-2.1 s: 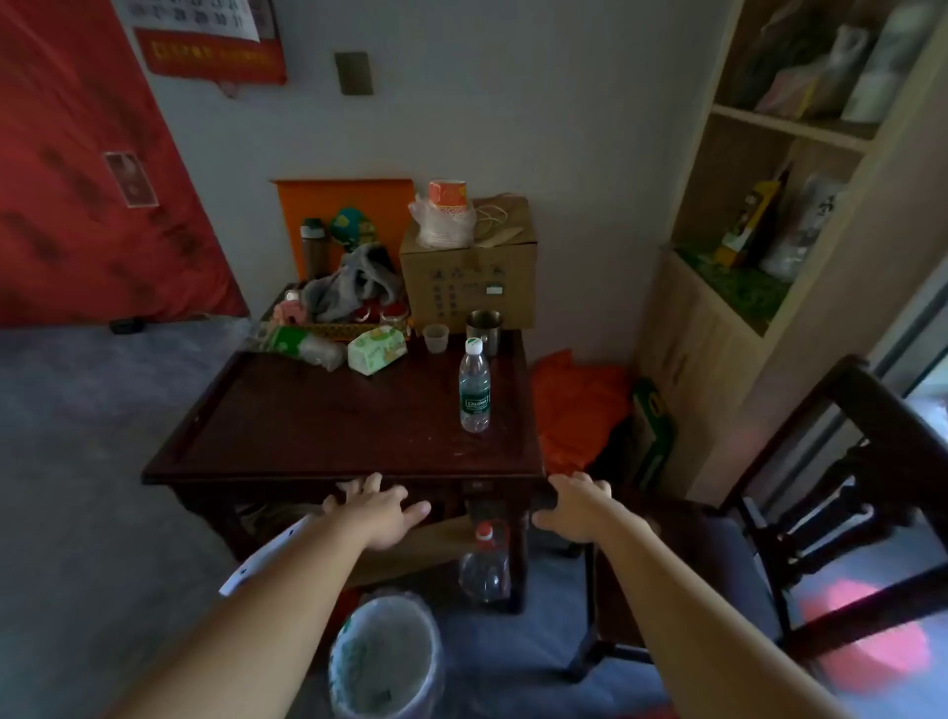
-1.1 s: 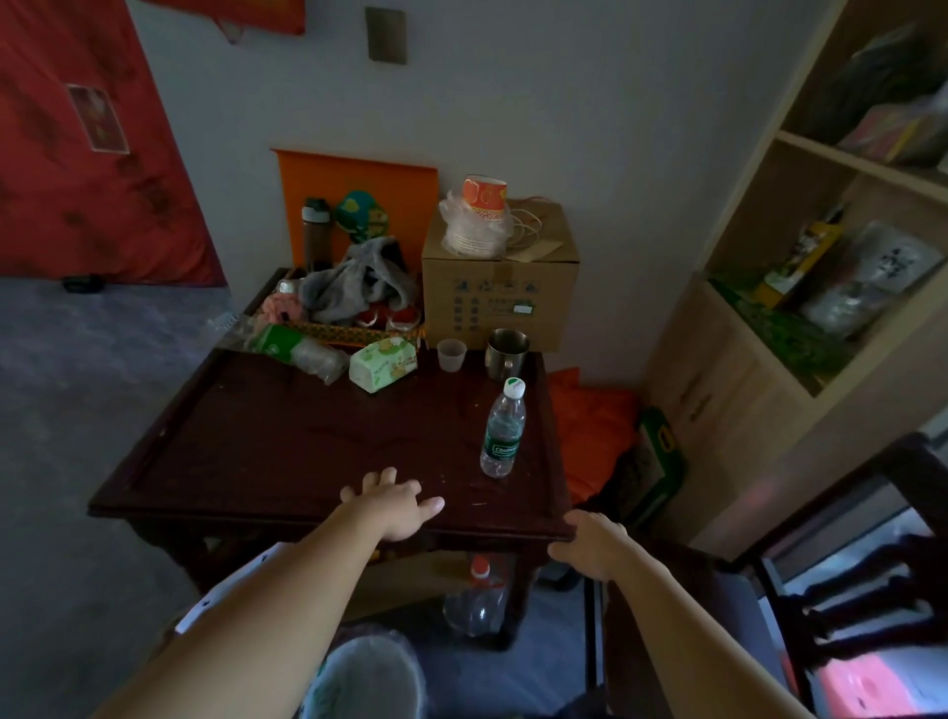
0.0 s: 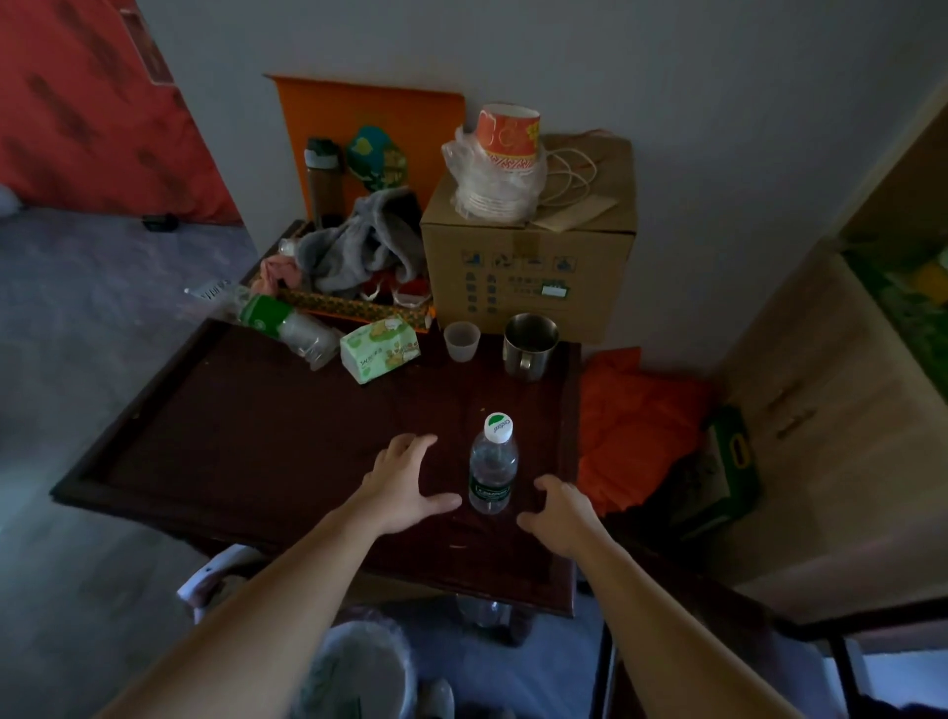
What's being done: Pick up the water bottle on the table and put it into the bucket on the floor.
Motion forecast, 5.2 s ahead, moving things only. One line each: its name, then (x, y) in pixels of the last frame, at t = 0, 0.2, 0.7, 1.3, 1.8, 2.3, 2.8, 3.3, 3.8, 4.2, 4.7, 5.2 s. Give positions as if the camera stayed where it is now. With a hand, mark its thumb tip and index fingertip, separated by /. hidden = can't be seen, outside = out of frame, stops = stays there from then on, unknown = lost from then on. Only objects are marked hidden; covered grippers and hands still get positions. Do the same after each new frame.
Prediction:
clear water bottle with green label and white cap: (493, 467) (493, 467) (495, 464) (503, 450) (499, 475) (507, 542) (447, 600) (293, 641) (234, 657) (278, 662) (336, 646) (344, 656)
left hand: (461, 497)/(436, 433) (469, 493)/(444, 425) (464, 490)/(447, 433) (478, 490)/(465, 427) (472, 528)/(467, 450) (462, 637)/(464, 519) outside/(398, 569) outside/(252, 588) outside/(174, 614) outside/(243, 630) (304, 698)/(321, 627) (296, 690)/(320, 622)
right hand: (517, 515)/(539, 477) (502, 504)/(531, 458) (465, 507)/(490, 465) (463, 486)/(488, 458) (450, 524)/(485, 481) (455, 609)/(489, 552) (385, 683)/(436, 602) (228, 713)/(291, 639) outside/(236, 657) (230, 717)/(284, 654) (312, 673)/(333, 646) (329, 675)/(342, 651)

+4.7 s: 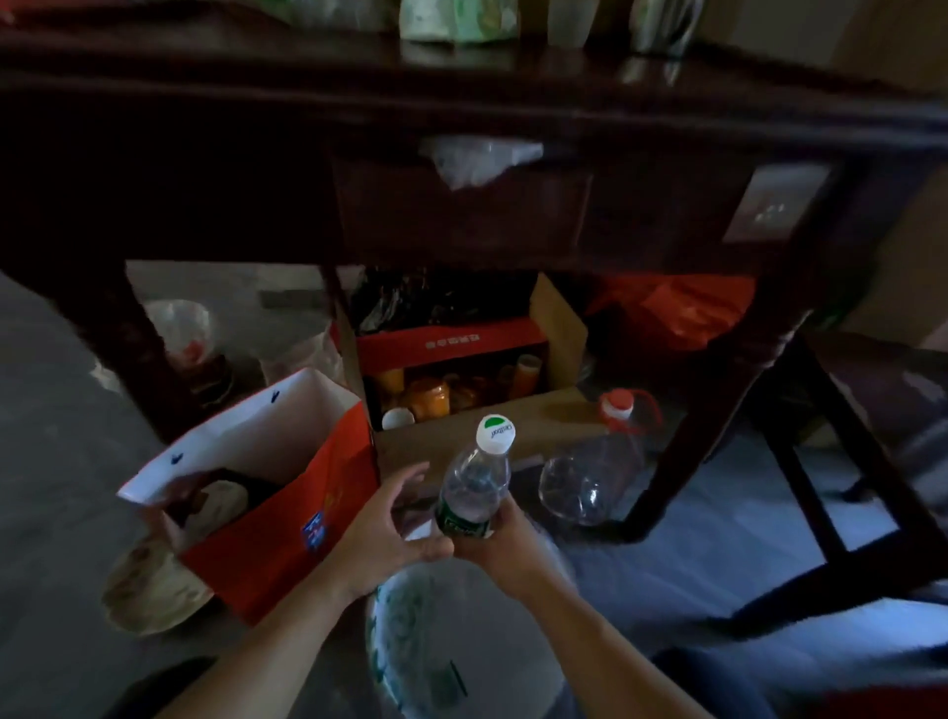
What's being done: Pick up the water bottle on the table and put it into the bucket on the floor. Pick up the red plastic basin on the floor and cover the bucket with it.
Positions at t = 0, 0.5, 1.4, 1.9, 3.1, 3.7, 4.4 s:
clear water bottle with green label and white cap: (474, 488) (475, 522) (467, 602) stops
left hand: (462, 557)/(436, 466) (437, 555)/(418, 479) (460, 565)/(439, 516) (462, 556)/(437, 513) (464, 512)/(429, 455) unknown
right hand: (438, 548)/(458, 503) (451, 571)/(466, 523) (442, 659)/(465, 632) (448, 628)/(484, 605) (517, 581)/(532, 503) unknown

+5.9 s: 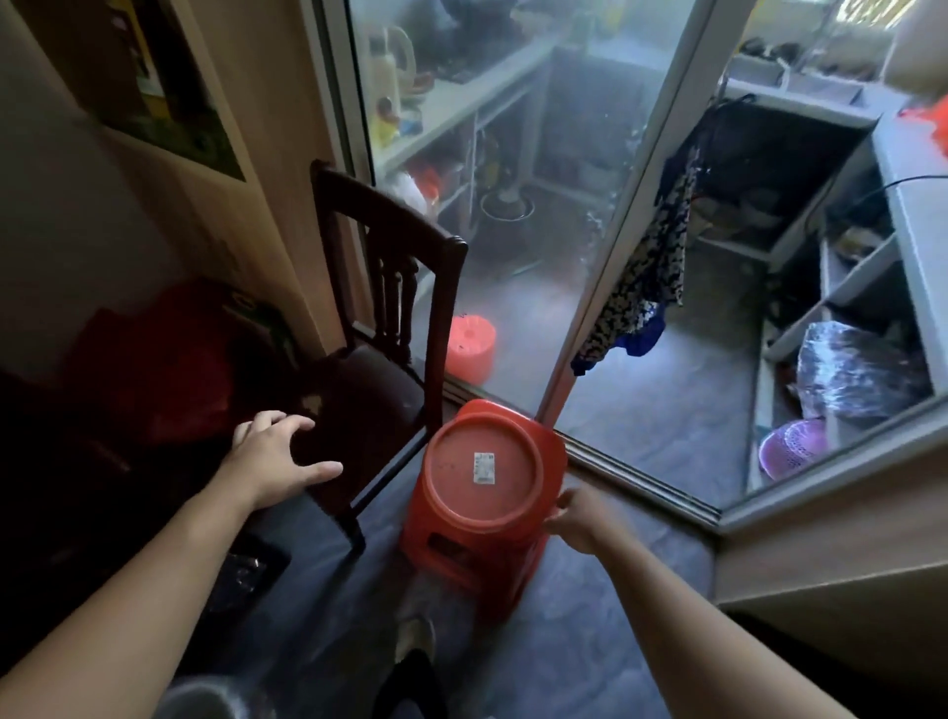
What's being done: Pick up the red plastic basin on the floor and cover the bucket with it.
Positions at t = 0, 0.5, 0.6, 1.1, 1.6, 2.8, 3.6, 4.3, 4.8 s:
shallow round red plastic basin with white sticker: (483, 470) (483, 470) (483, 470) (482, 463) (485, 473) (457, 444) (173, 602) outside outside
left hand: (340, 466)/(312, 423) (366, 391)/(349, 363) (371, 391)/(355, 364) (410, 423)/(396, 403) (432, 436)/(418, 418) (397, 419)/(381, 408) outside outside outside
right hand: (538, 525)/(545, 524) (526, 476)/(538, 474) (522, 474)/(535, 475) (509, 495)/(523, 506) (512, 507)/(521, 520) (509, 485)/(502, 464) (267, 639)/(254, 618) outside outside

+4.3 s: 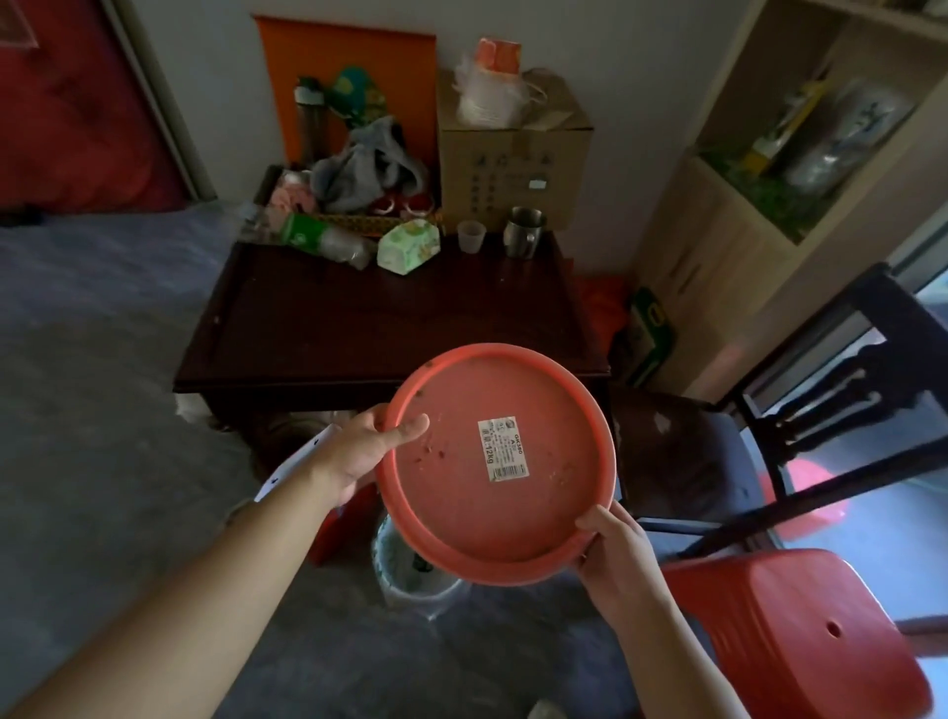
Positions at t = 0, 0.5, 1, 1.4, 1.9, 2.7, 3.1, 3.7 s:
shallow round red plastic basin with white sticker: (496, 461) (459, 463) (432, 488) (412, 517) (418, 540) (423, 547) stops
left hand: (432, 422)/(425, 414) (393, 443)/(382, 436) (371, 463)/(371, 457) (371, 507)/(371, 495) (375, 521)/(369, 502) (386, 527)/(377, 512) (390, 530)/(380, 516) (394, 535)/(383, 520)
right hand: (572, 527)/(569, 501) (535, 510)/(523, 483) (497, 522)/(488, 504) (458, 540)/(452, 526) (454, 559)/(450, 546) (458, 561)/(467, 550) (454, 565)/(475, 549) (417, 570)/(426, 528)

